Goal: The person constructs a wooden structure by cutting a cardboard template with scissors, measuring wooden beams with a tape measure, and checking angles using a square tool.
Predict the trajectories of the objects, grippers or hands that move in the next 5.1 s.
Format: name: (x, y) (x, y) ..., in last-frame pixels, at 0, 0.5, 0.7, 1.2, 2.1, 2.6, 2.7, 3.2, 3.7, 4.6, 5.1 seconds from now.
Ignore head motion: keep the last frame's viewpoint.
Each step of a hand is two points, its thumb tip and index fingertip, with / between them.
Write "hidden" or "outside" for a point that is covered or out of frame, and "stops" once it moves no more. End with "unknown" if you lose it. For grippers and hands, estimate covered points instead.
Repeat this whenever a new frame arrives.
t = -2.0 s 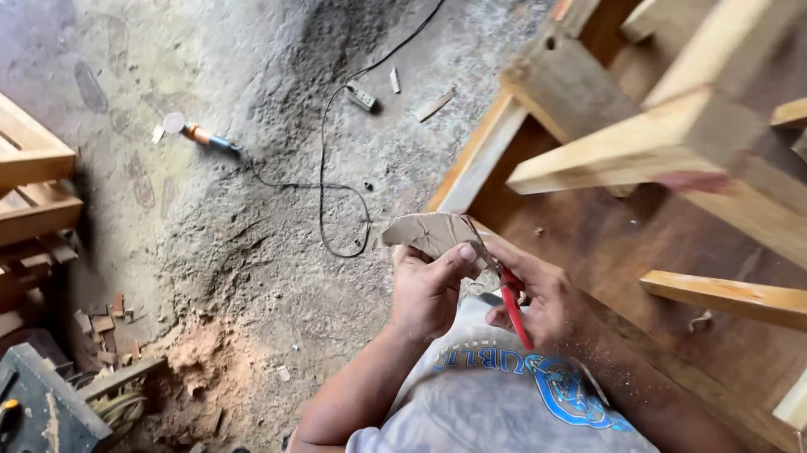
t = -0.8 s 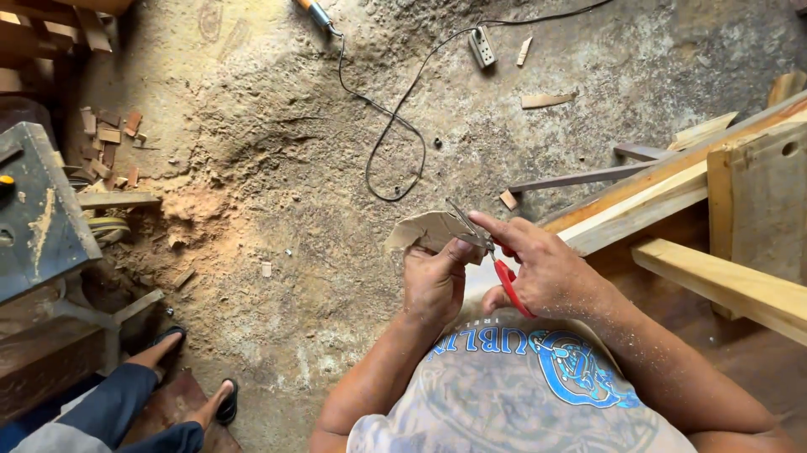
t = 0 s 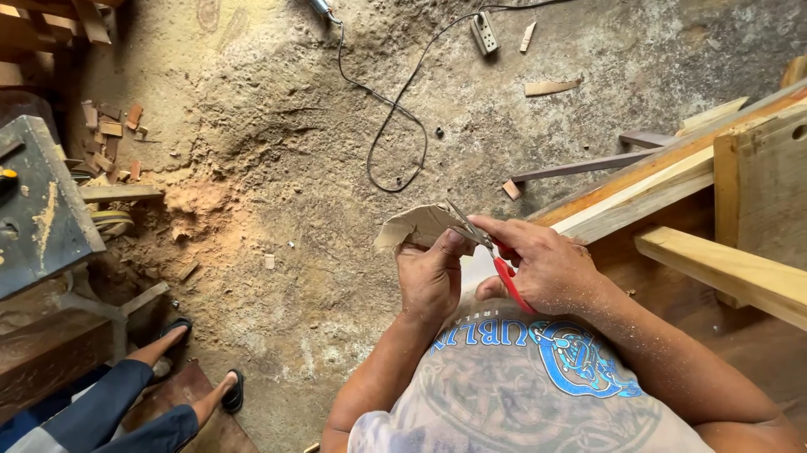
brown cardboard template: (420, 226) (410, 226) (416, 225) (419, 228) (423, 228) (430, 220) (438, 224) (553, 228) (804, 412) outside outside
red-handled scissors: (492, 253) (478, 253) (473, 252) (471, 253) (469, 256) (484, 252) (529, 231) (617, 280) (750, 431) outside outside
left hand: (453, 233)/(448, 224) (444, 234)/(444, 228) (446, 234)/(445, 225) (451, 242)/(448, 231) (446, 241)/(455, 229) (459, 237)/(462, 231) (468, 237)/(467, 229) (560, 265)/(560, 259) (781, 428)/outside outside outside
right hand: (474, 303)/(473, 215) (463, 307)/(460, 219) (456, 303)/(450, 209) (453, 308)/(447, 206) (447, 295)/(457, 208) (461, 270)/(479, 203) (485, 235)/(498, 189) (576, 272)/(601, 234) (709, 393)/(764, 384) outside outside

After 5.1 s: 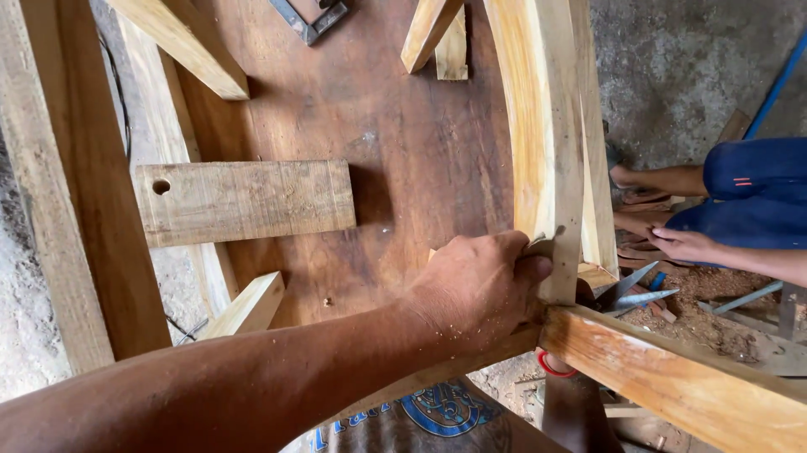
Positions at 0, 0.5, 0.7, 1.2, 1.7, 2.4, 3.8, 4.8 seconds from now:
brown cardboard template: (542, 252) (541, 246) (544, 251) (541, 254) (536, 271) (538, 268) outside outside
red-handled scissors: (605, 306) (602, 296) (608, 296) (603, 284) (602, 289) (571, 371) outside outside
left hand: (552, 257)/(523, 272) (547, 286)/(524, 284) (553, 284)/(524, 292) (541, 299)/(518, 301) (537, 328)/(506, 302) (536, 323)/(509, 292) outside outside
right hand: (544, 320)/(547, 284) (546, 317)/(545, 282) (547, 320)/(545, 285) (554, 325)/(549, 290) (585, 353)/(576, 312) (569, 328)/(557, 288) outside outside

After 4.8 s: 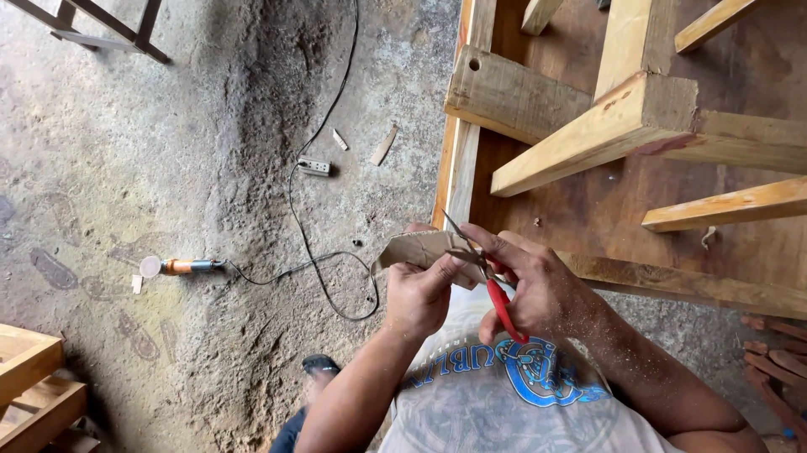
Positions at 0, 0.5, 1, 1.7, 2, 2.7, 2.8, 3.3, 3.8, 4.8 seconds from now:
brown cardboard template: (426, 252) (451, 240) (463, 235) (508, 219) (557, 218) outside outside outside outside outside
red-handled scissors: (488, 274) (506, 258) (517, 253) (562, 251) (619, 264) outside outside outside (764, 236) outside
left hand: (457, 255)/(452, 240) (483, 247)/(476, 230) (492, 239)/(493, 231) (536, 233)/(536, 232) (583, 236)/(577, 244) outside outside outside outside outside
right hand: (473, 348)/(463, 225) (482, 307)/(486, 211) (493, 304)/(497, 210) (532, 303)/(551, 205) (586, 274)/(594, 219) outside outside outside outside outside

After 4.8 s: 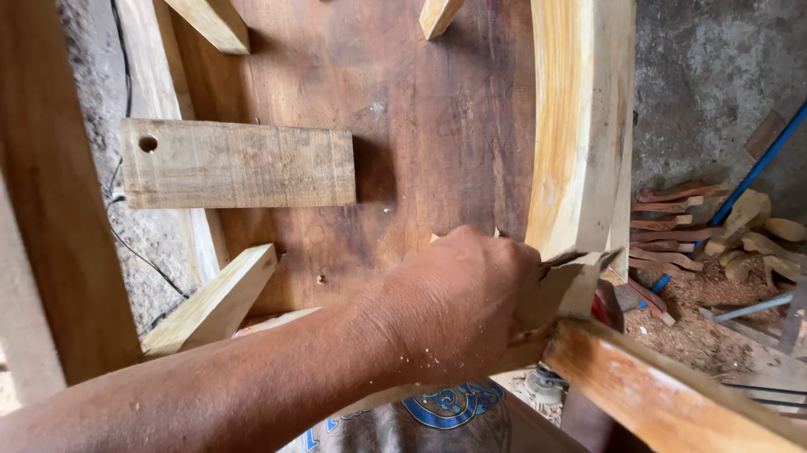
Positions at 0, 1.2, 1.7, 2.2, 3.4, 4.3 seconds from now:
brown cardboard template: (557, 289) outside outside outside (163, 447) (249, 425)
red-handled scissors: (603, 299) outside outside outside outside outside
left hand: (545, 344)/(506, 300) outside outside outside outside/(199, 441) outside/(282, 452)
right hand: (606, 287)/(585, 258) outside outside outside outside outside/(313, 413)

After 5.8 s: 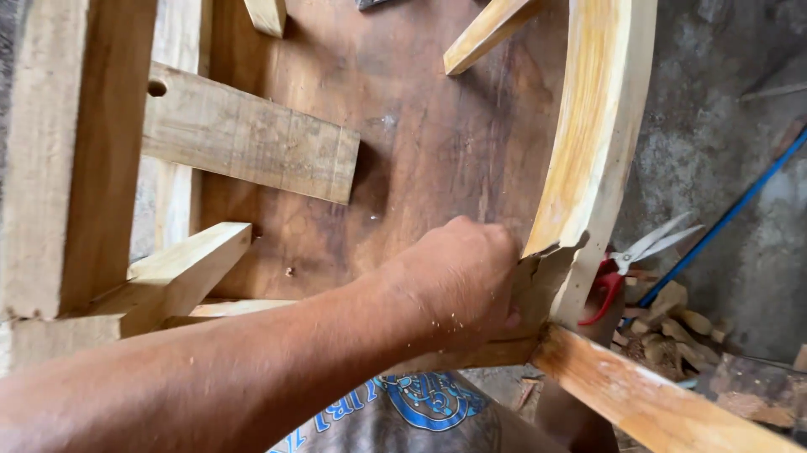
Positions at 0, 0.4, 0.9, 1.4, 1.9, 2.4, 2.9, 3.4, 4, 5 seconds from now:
brown cardboard template: (540, 283) (548, 284) (551, 288) (548, 291) (544, 292) (552, 277) (552, 243) (361, 403) (100, 377) (136, 165)
red-handled scissors: (618, 262) (731, 200) (568, 218) (541, 224) (534, 221) (672, 190) (592, 263) (497, 283) (363, 308) (363, 293)
left hand: (520, 317)/(492, 280) (529, 325)/(499, 298) (511, 334)/(498, 308) (534, 342)/(497, 311) (538, 346)/(497, 309) (528, 337)/(485, 316) (570, 256)/(540, 243) (346, 436)/(361, 386) (79, 404)/(74, 382) (119, 159)/(136, 151)
right hand: (594, 271)/(577, 249) (688, 239)/(693, 168) (562, 268)/(543, 169) (566, 268)/(541, 147) (573, 268)/(534, 149) (643, 227)/(634, 90) (582, 258)/(576, 242) (488, 275)/(494, 269) (354, 323)/(369, 307) (362, 262)/(367, 255)

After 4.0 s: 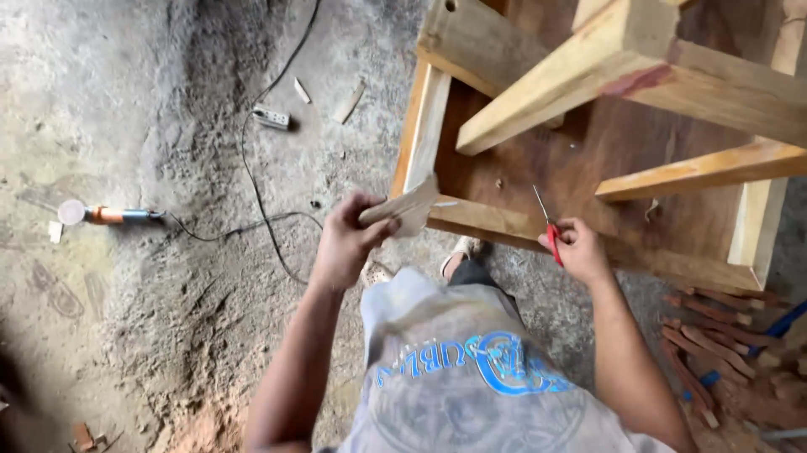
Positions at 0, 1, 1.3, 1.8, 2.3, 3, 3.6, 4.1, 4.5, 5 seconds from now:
brown cardboard template: (406, 208) (413, 75) (451, 73) outside outside outside outside outside outside outside
red-handled scissors: (551, 230) (550, 218) (552, 180) (552, 180) hidden hidden hidden hidden hidden hidden
short wooden plank with a hole: (485, 53) (485, 53) (492, 57) (444, 21) outside outside outside outside outside outside
left hand: (390, 226)/(384, 211) (407, 64)/(410, 64) (444, 57)/(437, 70) outside outside outside outside outside outside outside
right hand: (544, 241)/(555, 231) (552, 189)/(553, 186) (495, 233)/(506, 234) (445, 102)/(473, 110) (452, 89)/(445, 111) outside outside outside outside outside

